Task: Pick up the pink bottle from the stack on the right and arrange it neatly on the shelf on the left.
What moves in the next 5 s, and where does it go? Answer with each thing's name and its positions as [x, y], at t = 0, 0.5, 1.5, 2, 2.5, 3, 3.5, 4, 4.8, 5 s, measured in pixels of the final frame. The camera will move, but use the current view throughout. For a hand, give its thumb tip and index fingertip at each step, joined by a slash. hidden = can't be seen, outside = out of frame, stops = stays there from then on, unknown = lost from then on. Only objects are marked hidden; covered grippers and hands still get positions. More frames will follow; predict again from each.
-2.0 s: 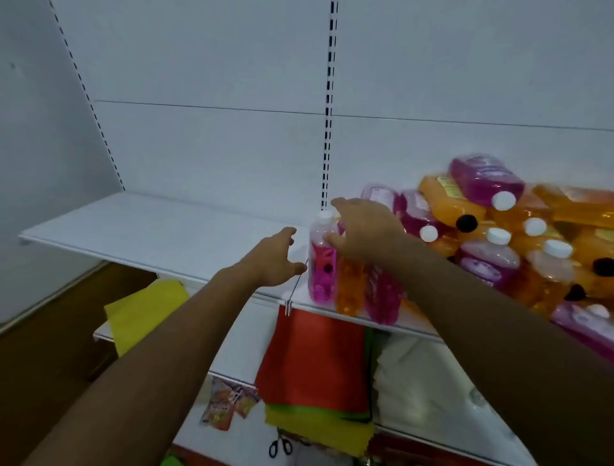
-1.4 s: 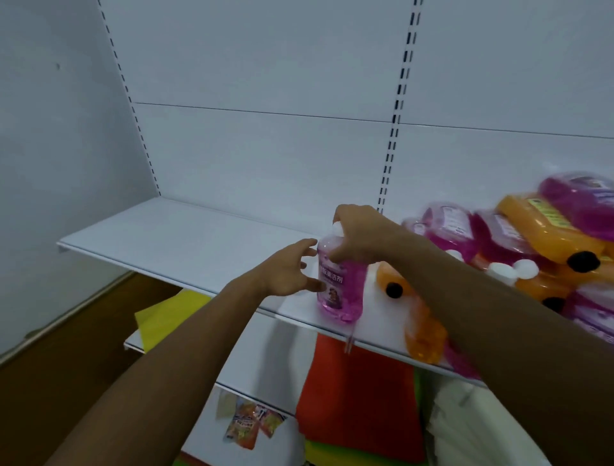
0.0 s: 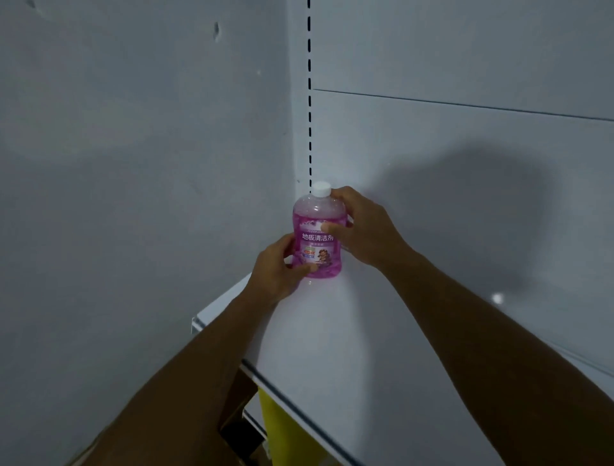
pink bottle with white cap: [319, 233] [319, 219] hidden hidden hidden [323, 216] stops
pink bottle with white cap: [362, 272] [368, 257] hidden hidden hidden outside [367, 340] [287, 248] [326, 287] [326, 287]
left hand: [318, 264]/[306, 238] [313, 260]/[285, 233] unknown
right hand: [320, 224]/[324, 201] [320, 216]/[344, 172] unknown

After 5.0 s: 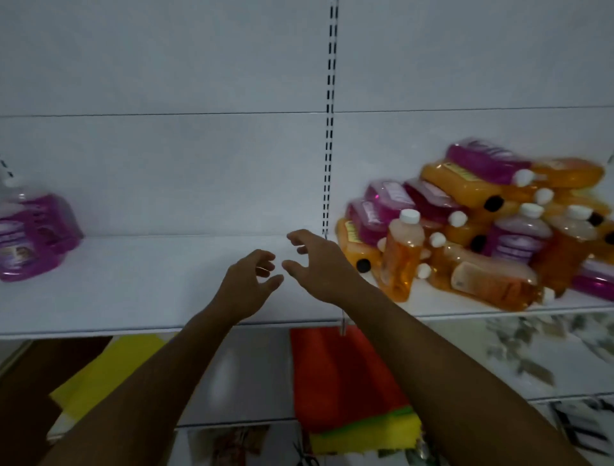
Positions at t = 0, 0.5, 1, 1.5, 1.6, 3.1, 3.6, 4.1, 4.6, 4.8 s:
orange bottle with white cap: [401, 257] [402, 256] [397, 260] [319, 257] [295, 246] [235, 207] stops
orange bottle with white cap: [487, 279] [487, 279] [487, 279] [487, 279] [487, 279] [487, 279] [487, 279] [472, 279] [483, 285] [465, 283]
left hand: [284, 274]/[275, 257] [390, 291]/[392, 253] [373, 289]/[366, 254] [318, 273]/[314, 249] [295, 259]/[290, 238] [269, 244]/[255, 238] [445, 289]/[438, 271] [468, 288]/[452, 249] [471, 291]/[455, 246] [450, 298]/[433, 247]
right hand: [283, 260]/[287, 233] [399, 237]/[432, 217] [389, 244]/[411, 222] [318, 238]/[328, 214] [293, 227]/[301, 203] [286, 220]/[291, 200] [446, 261]/[444, 247] [510, 295]/[531, 274] [520, 306]/[534, 275] [515, 295]/[521, 262]

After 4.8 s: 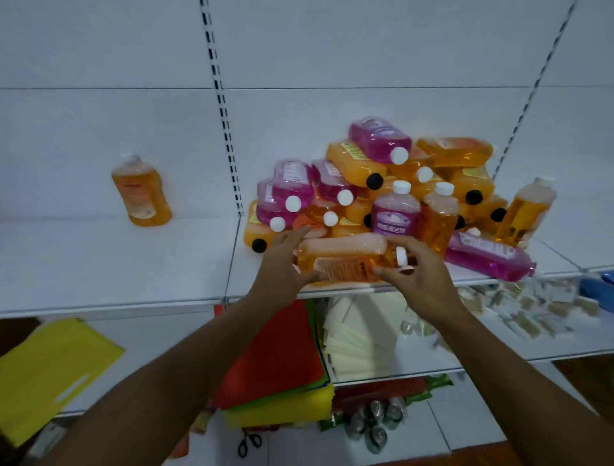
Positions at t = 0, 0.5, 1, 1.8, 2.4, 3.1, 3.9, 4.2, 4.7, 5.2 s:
orange bottle with white cap: [345, 259] [187, 246] [138, 215] [140, 207] stops
pink bottle with white cap: [395, 212] [395, 212] [395, 212] [395, 212] [395, 212] [395, 224] [355, 243] [218, 257] outside outside
left hand: [323, 274]/[310, 225] [180, 274]/[160, 246] [134, 235]/[122, 228] [143, 241]/[124, 232] [361, 280]/[355, 264] [396, 245]/[386, 214] [355, 254]/[335, 233] [219, 269]/[200, 248] outside outside
right hand: [373, 269]/[383, 238] [191, 231]/[201, 188] [130, 210]/[134, 162] [152, 213]/[164, 168] [367, 252]/[370, 233] [408, 211]/[437, 175] [358, 236]/[365, 186] [208, 250]/[211, 187] outside outside

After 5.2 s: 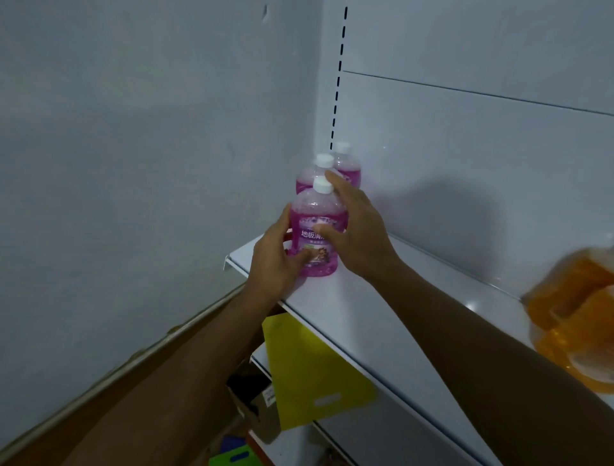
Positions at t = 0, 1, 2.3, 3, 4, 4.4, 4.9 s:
pink bottle with white cap: [318, 230] [308, 221] stops
left hand: [321, 243]/[301, 206] outside/[598, 428] unknown
right hand: [315, 220]/[331, 175] outside unknown

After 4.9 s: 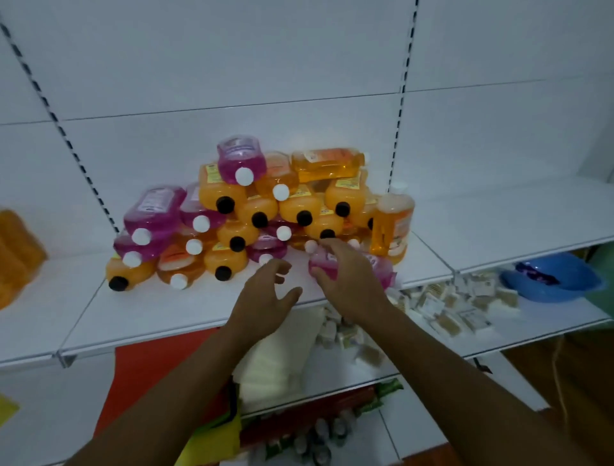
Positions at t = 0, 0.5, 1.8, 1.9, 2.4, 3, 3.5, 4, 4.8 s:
pink bottle with white cap: [353, 267] [349, 267] [59, 308] outside outside outside stops
left hand: [301, 286]/[291, 265] [330, 271]/[321, 243] [58, 337]/[46, 323] outside outside outside outside outside [382, 293]/[369, 255]
right hand: [312, 265]/[318, 237] [365, 262]/[381, 246] [71, 317]/[82, 259] outside outside outside outside outside [414, 258]/[441, 225]

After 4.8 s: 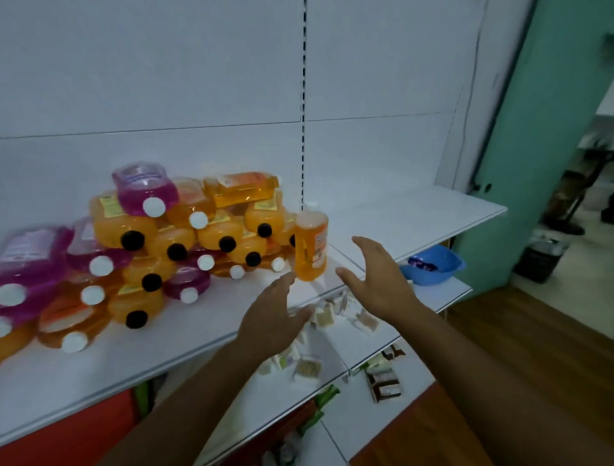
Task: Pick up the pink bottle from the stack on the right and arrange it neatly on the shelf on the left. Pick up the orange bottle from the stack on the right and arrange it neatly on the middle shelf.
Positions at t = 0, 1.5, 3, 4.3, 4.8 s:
orange bottle with white cap: [310, 243] [15, 389] outside outside hidden
left hand: [314, 303]/[297, 270] [22, 408]/outside outside [87, 207]/[73, 180] [128, 168]/[121, 166]
right hand: [337, 267]/[354, 235] outside outside [121, 204]/[148, 165] [150, 215]/[138, 174]

